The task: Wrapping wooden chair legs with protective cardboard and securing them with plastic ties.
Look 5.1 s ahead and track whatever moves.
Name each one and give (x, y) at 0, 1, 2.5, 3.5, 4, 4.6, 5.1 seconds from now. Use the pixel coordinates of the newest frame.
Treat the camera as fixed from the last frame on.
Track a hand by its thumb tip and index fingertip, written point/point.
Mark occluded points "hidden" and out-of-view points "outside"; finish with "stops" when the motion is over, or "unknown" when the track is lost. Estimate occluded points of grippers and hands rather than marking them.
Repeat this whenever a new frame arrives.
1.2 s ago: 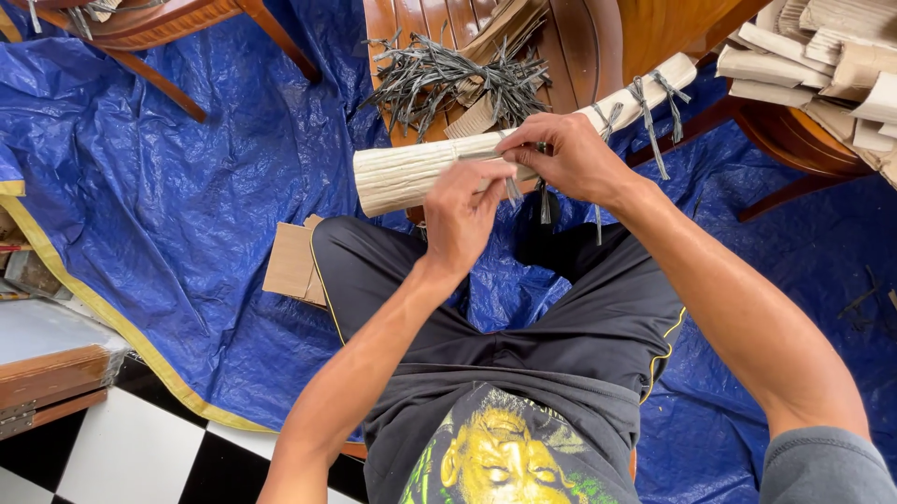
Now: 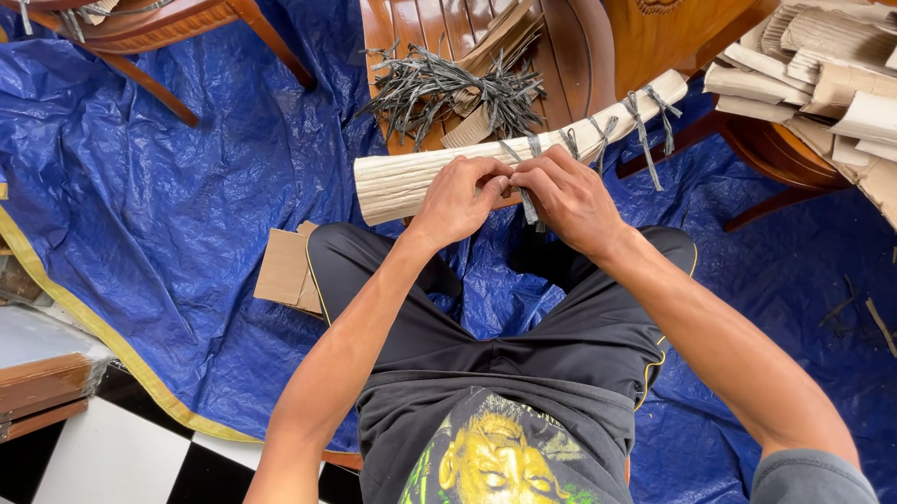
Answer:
single grey plastic tie: (516, 176) (509, 156) (511, 172) (512, 196) (506, 182) stops
left hand: (503, 178)/(509, 172) (503, 225)/(497, 224) (509, 178)/(500, 178) (509, 206)/(510, 182) (511, 197)/(499, 169) (502, 186)/(510, 178) (494, 174)/(483, 167)
right hand: (523, 194)/(516, 180) (515, 167)/(524, 157) (511, 196)/(514, 185) (517, 194)/(515, 194) (518, 205)/(520, 194) (519, 200)/(521, 186) (525, 209)/(523, 199)

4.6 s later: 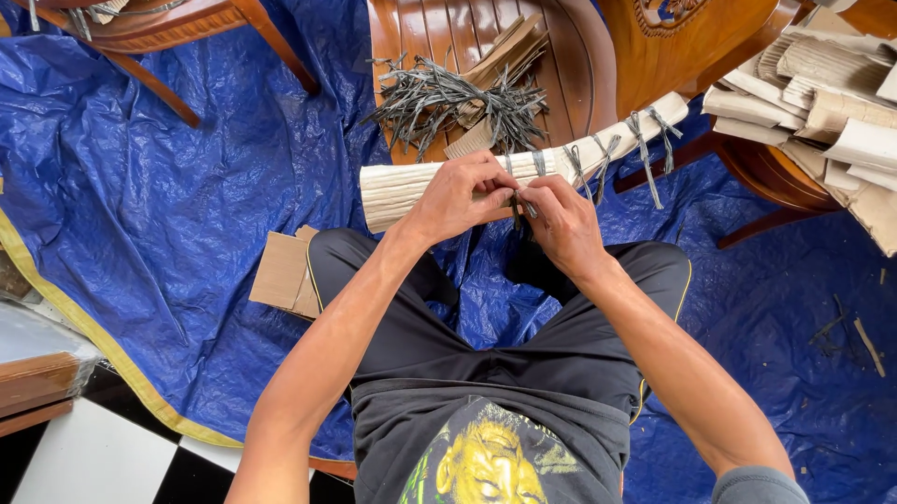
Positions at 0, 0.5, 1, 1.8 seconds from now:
bundle of grey plastic ties: (457, 102) (457, 102) (457, 102) (484, 73)
left hand: (507, 193)/(515, 185) (499, 181)/(489, 173) (451, 117)/(457, 108) (486, 74)/(471, 66)
right hand: (523, 207)/(526, 194) (529, 216)/(527, 207) (549, 267)/(553, 256) (568, 181)/(563, 185)

